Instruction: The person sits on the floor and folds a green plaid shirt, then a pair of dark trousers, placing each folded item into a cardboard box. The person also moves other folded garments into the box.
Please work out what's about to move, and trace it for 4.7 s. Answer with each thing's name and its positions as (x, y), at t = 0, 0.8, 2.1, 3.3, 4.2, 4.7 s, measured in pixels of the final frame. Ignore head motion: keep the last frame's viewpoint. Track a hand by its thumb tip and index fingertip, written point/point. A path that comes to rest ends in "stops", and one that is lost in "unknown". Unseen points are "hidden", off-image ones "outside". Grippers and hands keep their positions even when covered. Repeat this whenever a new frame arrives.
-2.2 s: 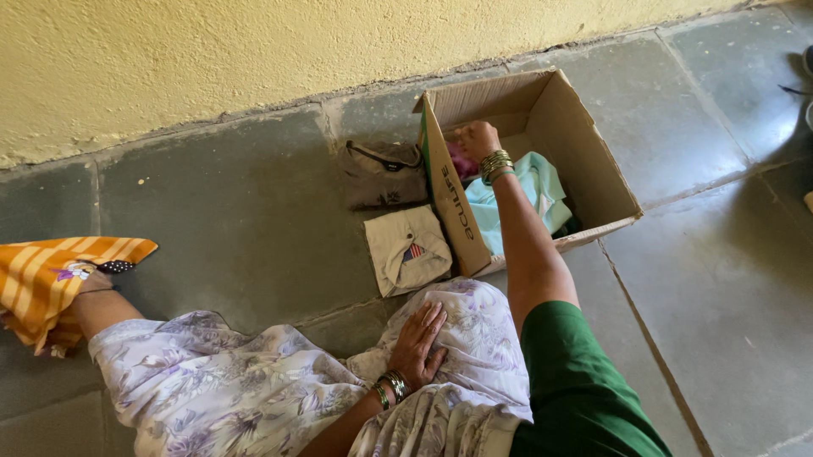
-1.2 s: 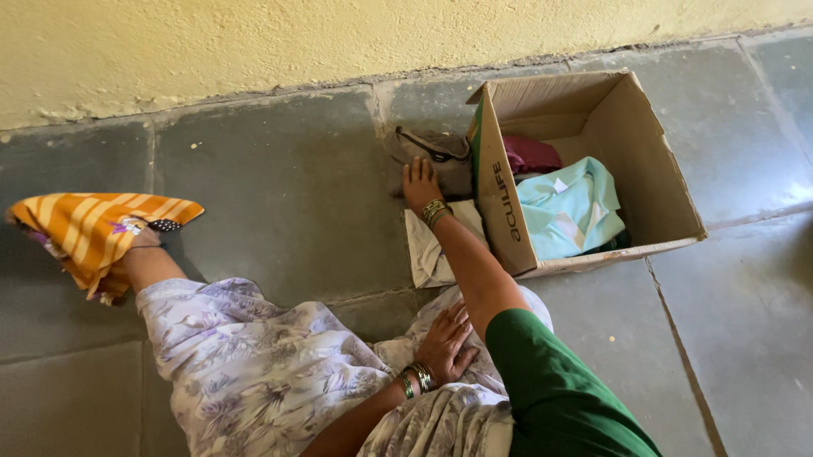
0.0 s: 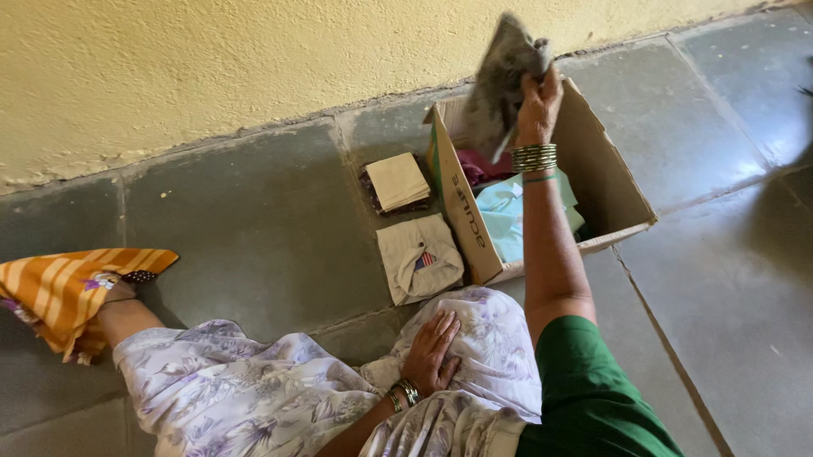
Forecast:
grey-brown folded T-shirt: (503, 86) (484, 153) (489, 168) (489, 168) hidden hidden
plain cream folded cloth: (398, 180) (398, 180) (399, 178) (505, 89) (499, 167) (499, 167)
maroon patterned folded cloth: (372, 194) (372, 194) (372, 194) (372, 194) (372, 194) (389, 185)
right hand: (528, 79)/(529, 64) (471, 178)/(464, 161) (398, 207)/(386, 194) (524, 107)/(520, 94) (470, 136)/(462, 129) (403, 210)/(400, 192)

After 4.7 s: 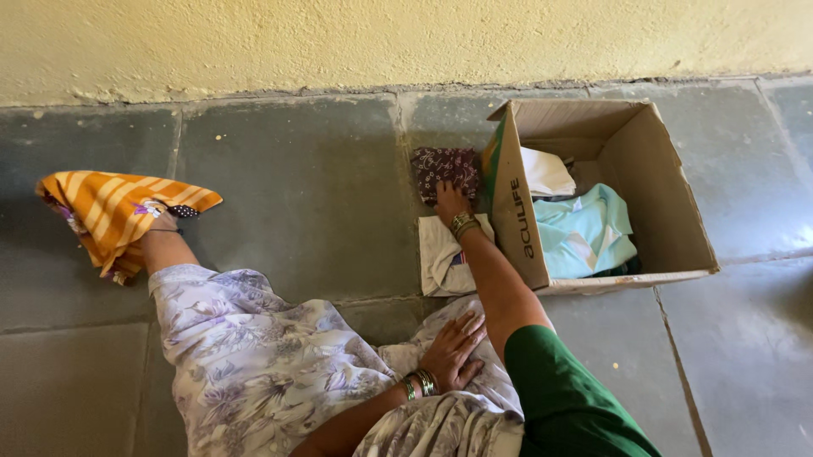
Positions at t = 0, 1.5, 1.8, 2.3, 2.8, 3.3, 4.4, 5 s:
maroon patterned folded cloth: (445, 173) (425, 201) (401, 279) (397, 304) (374, 303) (378, 327) (579, 148) (551, 166)
left hand: (480, 363)/(484, 326) (446, 310)/(434, 284) (387, 262)/(396, 241) (360, 273)/(383, 250) (373, 275)/(373, 250) (382, 281)/(334, 259) (366, 276)/(372, 267) (395, 284)/(401, 271)
right hand: (439, 201)/(440, 183) (457, 181)/(447, 174) (413, 258)/(411, 239) (422, 256)/(419, 237) (394, 274)/(399, 251) (400, 284)/(393, 270) (563, 175)/(558, 145) (510, 189)/(510, 167)

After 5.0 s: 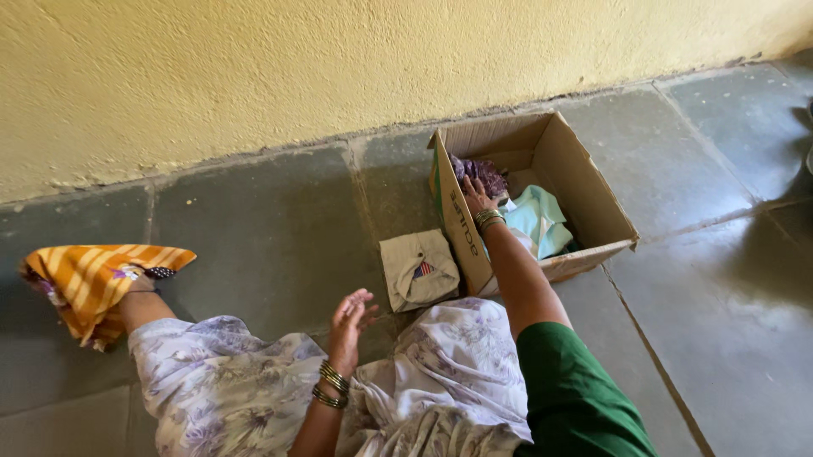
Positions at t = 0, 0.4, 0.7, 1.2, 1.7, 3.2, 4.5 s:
beige folded shirt with flag patch: (419, 269) (419, 269) (416, 271) (422, 267) (414, 270) (403, 283) (515, 219)
left hand: (359, 302)/(365, 291) (376, 320)/(379, 310) (364, 329)/(368, 321) (347, 335)/(356, 330) (352, 339)/(359, 331) stops
right hand: (458, 204)/(454, 186) (442, 184)/(436, 173) (425, 267)/(423, 250) (436, 264)/(444, 239) (437, 254)/(438, 234) (411, 266)/(391, 244) (540, 217)/(535, 187)

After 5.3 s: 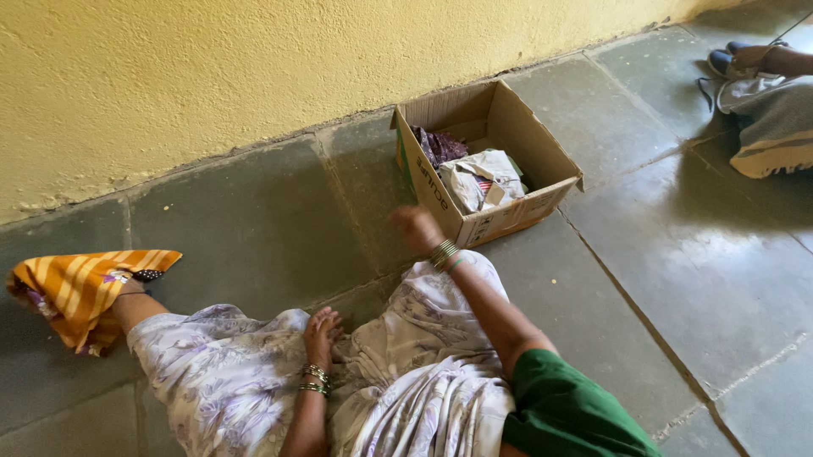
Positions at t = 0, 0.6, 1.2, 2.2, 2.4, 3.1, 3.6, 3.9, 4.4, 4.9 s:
left hand: (331, 313)/(329, 305) (343, 314)/(340, 308) (353, 320)/(349, 317) (351, 319)/(347, 316) (352, 320)/(349, 317) (352, 319)/(349, 316) (353, 319)/(351, 315) (353, 319)/(351, 312) (335, 310)/(335, 302) (342, 302)/(342, 293)
right hand: (406, 228)/(391, 220) (369, 313)/(362, 307) (370, 318)/(366, 311) (360, 312)/(359, 310) (363, 315)/(360, 309) (363, 312)/(363, 309) (364, 310)/(365, 307) (367, 260)/(360, 256) (496, 183)/(510, 167) (476, 171)/(496, 155)

